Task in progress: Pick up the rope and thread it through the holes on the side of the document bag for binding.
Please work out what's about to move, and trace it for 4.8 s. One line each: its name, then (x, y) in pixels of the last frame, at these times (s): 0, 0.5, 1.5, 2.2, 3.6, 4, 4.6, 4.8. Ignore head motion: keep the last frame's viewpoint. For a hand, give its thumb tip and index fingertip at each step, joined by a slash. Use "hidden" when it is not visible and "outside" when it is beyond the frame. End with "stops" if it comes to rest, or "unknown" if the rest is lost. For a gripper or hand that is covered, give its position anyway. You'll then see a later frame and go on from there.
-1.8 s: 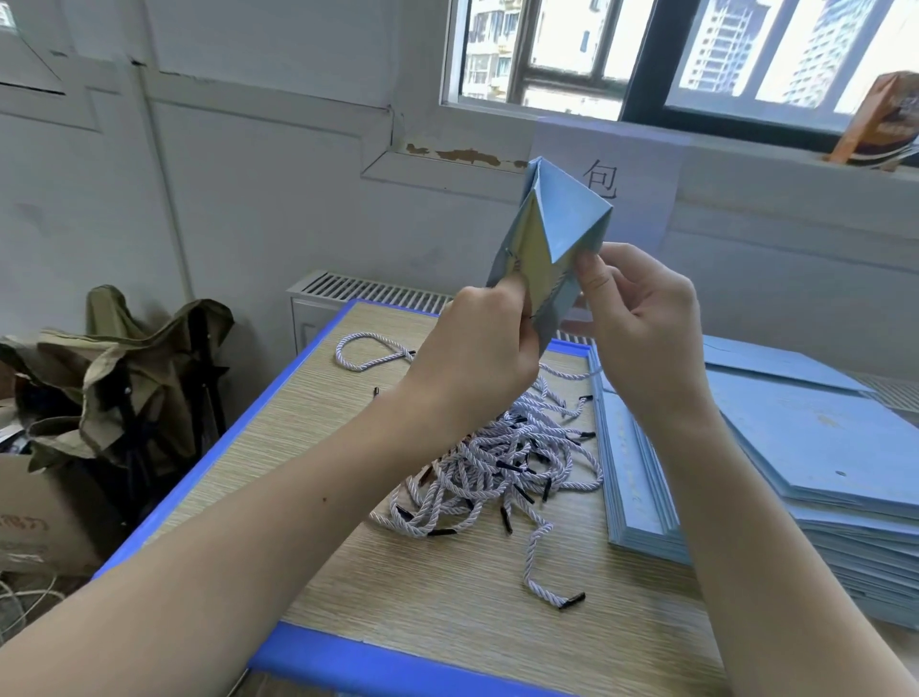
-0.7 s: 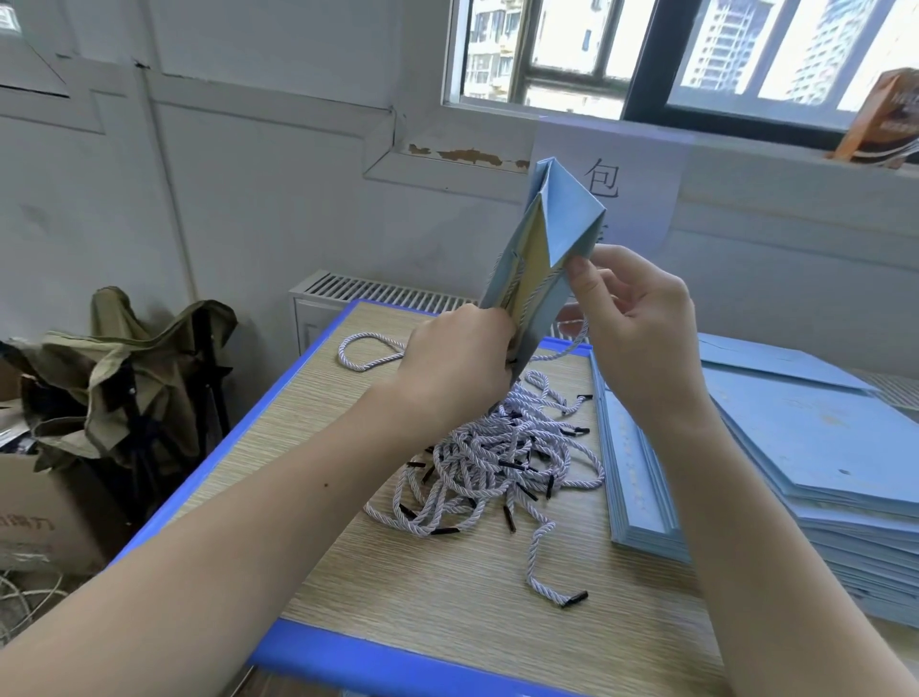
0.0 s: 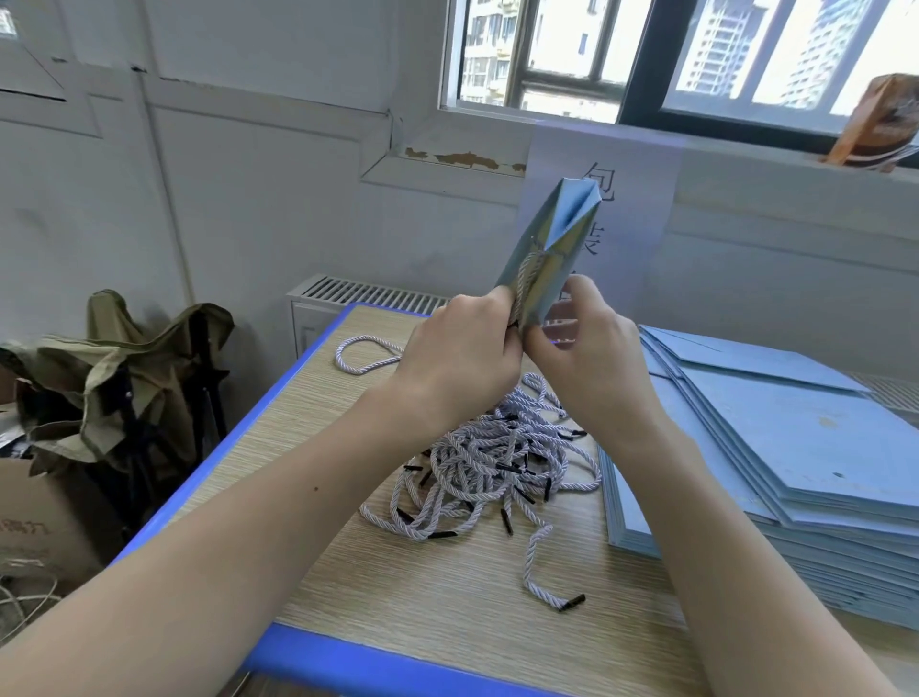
light blue paper document bag: (547, 256) (531, 250) (511, 262) (552, 255) (532, 242) (519, 242) (527, 237) (528, 239)
white braided rope with black tips: (559, 322) (554, 343) (537, 342) (548, 311) (535, 296) (528, 293) (530, 289) (540, 290)
left hand: (511, 319)/(502, 328) (517, 294)/(505, 306) (514, 312)/(516, 310) (533, 304)/(520, 300) (529, 272)/(530, 274) (510, 281)/(520, 292) (510, 273)/(529, 265) (516, 281)/(518, 282)
right hand: (525, 323)/(535, 295) (536, 330)/(532, 323) (538, 326)/(531, 305) (544, 321)/(541, 326) (525, 331)/(528, 335) stops

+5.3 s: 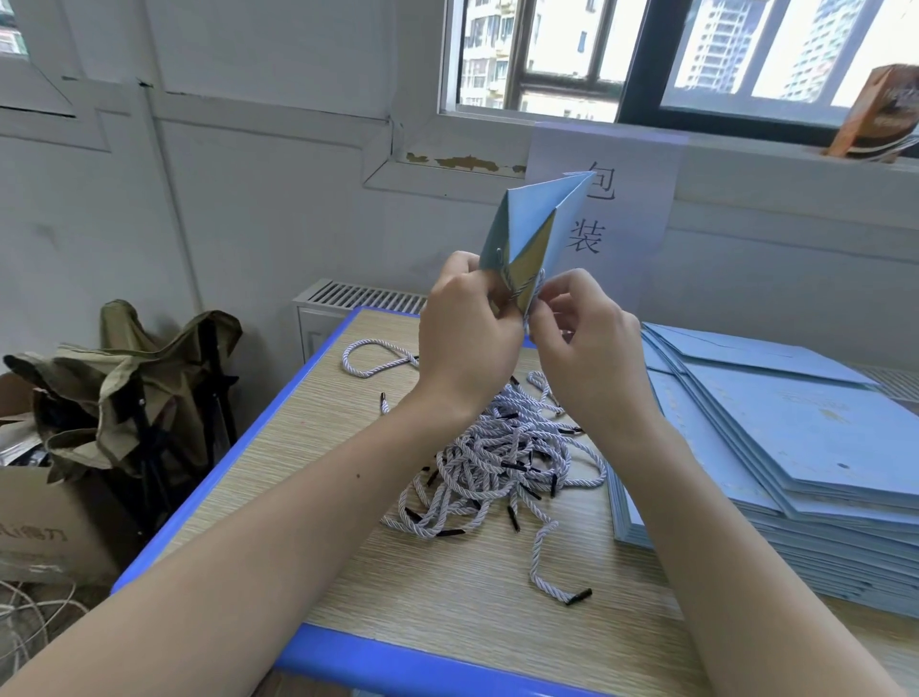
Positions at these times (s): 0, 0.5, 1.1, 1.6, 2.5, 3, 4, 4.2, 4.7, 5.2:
light blue paper document bag: (528, 244) (530, 249) (530, 271) (525, 263) (529, 270) (543, 269) (546, 267) (549, 266) (565, 269) (538, 271)
white braided rope with black tips: (536, 295) (538, 297) (530, 284) (527, 277) (532, 277) (543, 280) (551, 277) (550, 276) (560, 280) (530, 281)
left hand: (519, 290)/(519, 308) (508, 309)/(508, 322) (493, 310)/(537, 290) (491, 298)/(520, 270) (494, 304)/(527, 275) (507, 305)/(538, 274) (513, 324)/(539, 283) (514, 311)/(537, 247) (515, 314)/(535, 224) (510, 308)/(519, 233)
right hand: (538, 302)/(537, 305) (546, 302)/(540, 304) (552, 280)/(555, 271) (537, 331)/(528, 334) (518, 348)/(515, 346) (524, 342)/(532, 348) (535, 333)/(534, 341) (538, 326)/(534, 331) (544, 319)/(534, 325) (535, 325)/(512, 305)

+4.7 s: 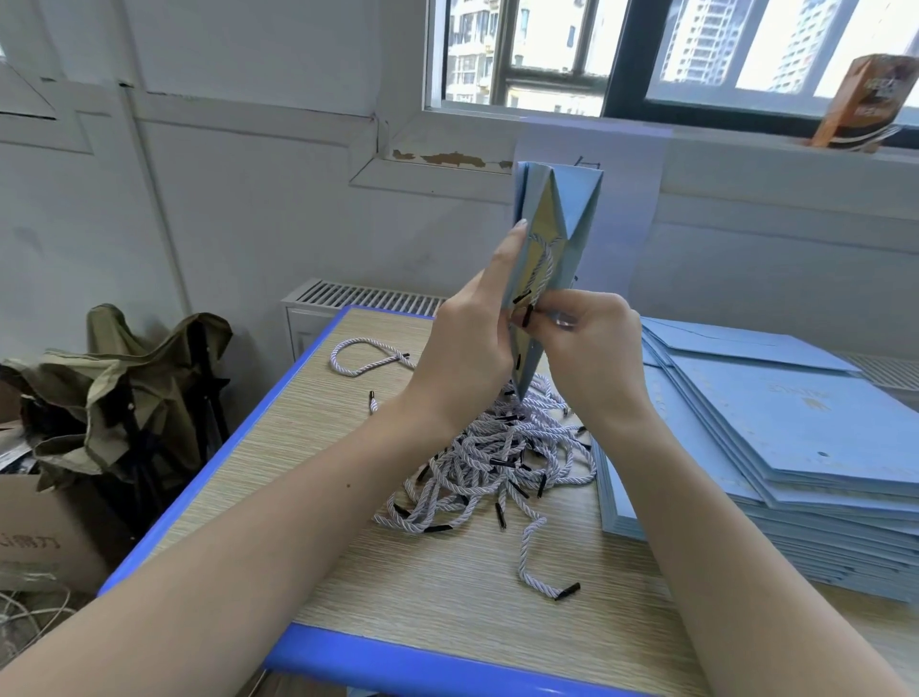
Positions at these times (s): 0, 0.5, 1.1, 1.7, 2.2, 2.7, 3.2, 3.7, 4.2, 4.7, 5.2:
light blue paper document bag: (549, 263) (522, 266) (550, 270) (531, 276) (527, 278) (558, 277) (564, 276) (527, 276) (519, 274) (561, 276) (522, 272)
white braided rope with black tips: (544, 274) (515, 276) (543, 277) (533, 280) (539, 283) (568, 280) (570, 279) (536, 282) (531, 283) (573, 283) (533, 280)
left hand: (500, 309)/(517, 219) (495, 303)/(502, 228) (518, 307)/(533, 249) (515, 319)/(536, 291) (512, 320)/(535, 294) (522, 327)/(547, 291) (520, 360)/(549, 316) (504, 322)/(508, 310) (508, 304)/(491, 332) (515, 339)/(519, 324) (505, 305)/(490, 314)
right hand: (530, 314)/(519, 320) (520, 320)/(497, 300) (532, 290)/(563, 296) (511, 341)/(539, 312) (497, 339)/(541, 319) (545, 306)/(572, 321) (548, 320)/(553, 311) (526, 327)/(528, 320) (528, 347)/(542, 338) (541, 324)/(536, 344) (525, 311)/(533, 327)

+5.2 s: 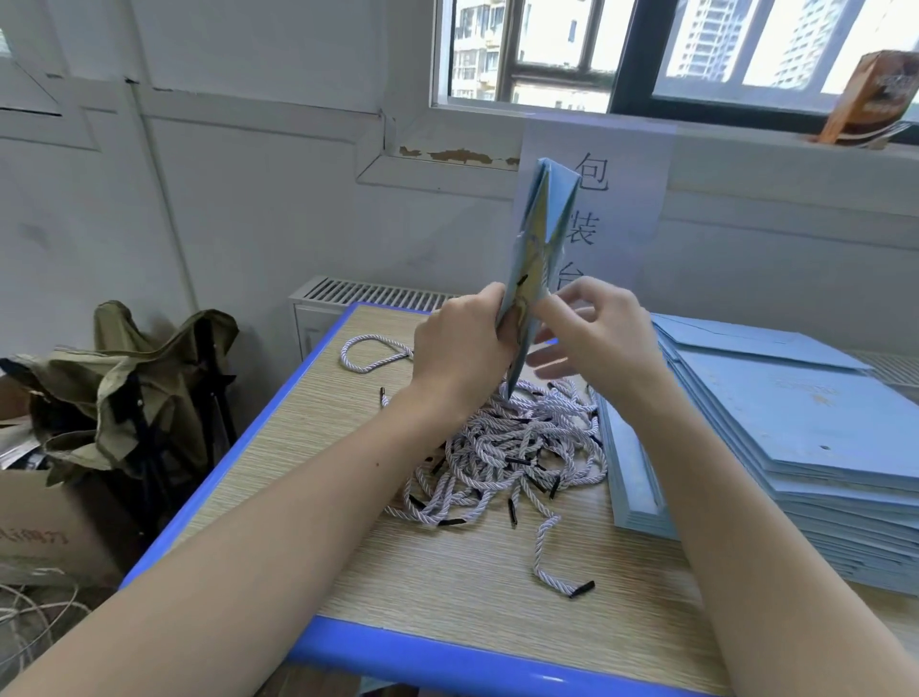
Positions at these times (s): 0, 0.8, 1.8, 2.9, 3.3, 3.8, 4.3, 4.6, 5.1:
light blue paper document bag: (536, 269) (586, 272) (445, 315) (363, 321) stops
light blue paper document bag: (790, 395) (790, 395) (790, 395) (850, 413) (828, 417) (795, 395) (489, 350) (479, 341) (468, 332)
white braided rope with black tips: (544, 277) (591, 283) hidden hidden hidden hidden hidden hidden hidden
left hand: (516, 302)/(501, 311) (548, 334)/(541, 335) (370, 335)/(419, 325) (741, 400)/(718, 368) (743, 416)/(668, 374) (660, 379)/(647, 330) (417, 327)/(423, 309) (484, 359)/(479, 344) (498, 376)/(479, 340)
right hand: (536, 308)/(544, 324) (565, 305)/(553, 339) (495, 373)/(494, 366) (768, 389)/(784, 394) (794, 397)/(788, 388) (753, 376)/(813, 379) (530, 371)/(555, 336) (511, 389)/(519, 362) (508, 413)/(518, 410)

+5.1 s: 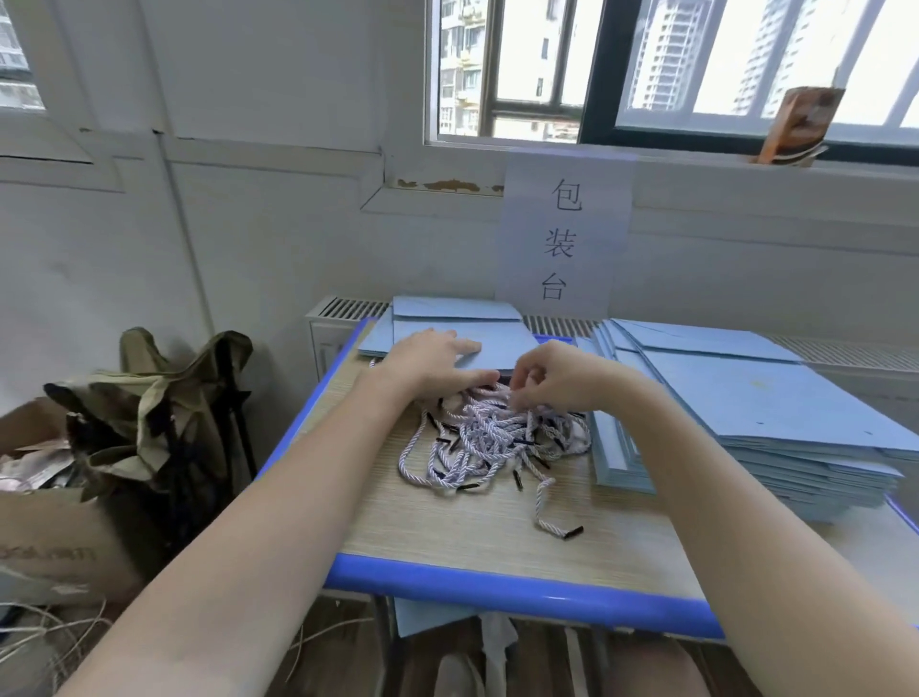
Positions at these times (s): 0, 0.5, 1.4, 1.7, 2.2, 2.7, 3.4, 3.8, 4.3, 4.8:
light blue paper document bag: (471, 336) (472, 325) (472, 332) (474, 332) (473, 327) (481, 329) (484, 325) (489, 325) (498, 324) (490, 315)
white braided rope with black tips: (505, 402) (489, 352) (520, 350) (504, 357) (528, 375) (521, 380) (520, 378) (518, 371) (516, 369) (523, 358)
left hand: (497, 373)/(478, 345) (463, 350)/(484, 334) (470, 351)/(483, 337) (478, 352)/(485, 340) (475, 345)/(497, 338) (503, 361)/(503, 362) (512, 352)/(505, 359) (513, 339)/(504, 348) (507, 332)/(489, 326) (506, 335)/(490, 330)
right hand: (507, 402)/(514, 399) (538, 313)/(530, 316) (561, 295)/(569, 342) (527, 329)/(536, 344) (528, 341)/(528, 338) (536, 349)/(520, 349) (536, 348)/(524, 356) (528, 335)/(525, 345) (515, 339)/(520, 342) (534, 321)/(526, 328)

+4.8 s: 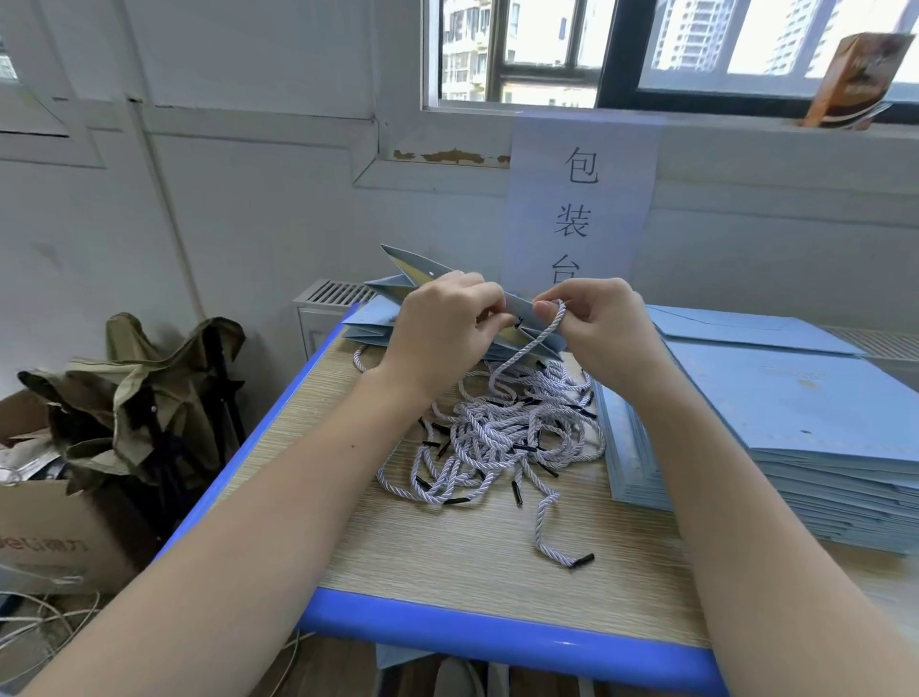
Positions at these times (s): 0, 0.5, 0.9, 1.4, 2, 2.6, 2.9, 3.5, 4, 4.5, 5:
light blue paper document bag: (488, 297) (479, 293) (484, 274) (486, 264) (483, 293) (493, 308) (485, 317) stops
white braided rope with black tips: (527, 348) (526, 351) (524, 358) (518, 364) (512, 346) (508, 346) (498, 366) (512, 335) (497, 293) (495, 279) (493, 314)
left hand: (507, 321)/(489, 316) (505, 326)/(503, 312) (512, 323)/(501, 306) (503, 329)/(505, 312) (481, 317)/(510, 308) (479, 301)/(479, 278) (476, 323)/(469, 333) (511, 349)/(506, 351) (492, 300)/(490, 313) (486, 292)/(487, 304) (461, 352)/(453, 326)
right hand: (540, 305)/(531, 313) (543, 313)/(527, 315) (520, 320)/(523, 319) (513, 339)/(511, 330) (540, 327)/(529, 316) (549, 327)/(527, 319) (528, 353)/(505, 347) (517, 304)/(529, 342) (524, 322)/(547, 304) (511, 323)/(521, 352) (521, 311)/(522, 322)

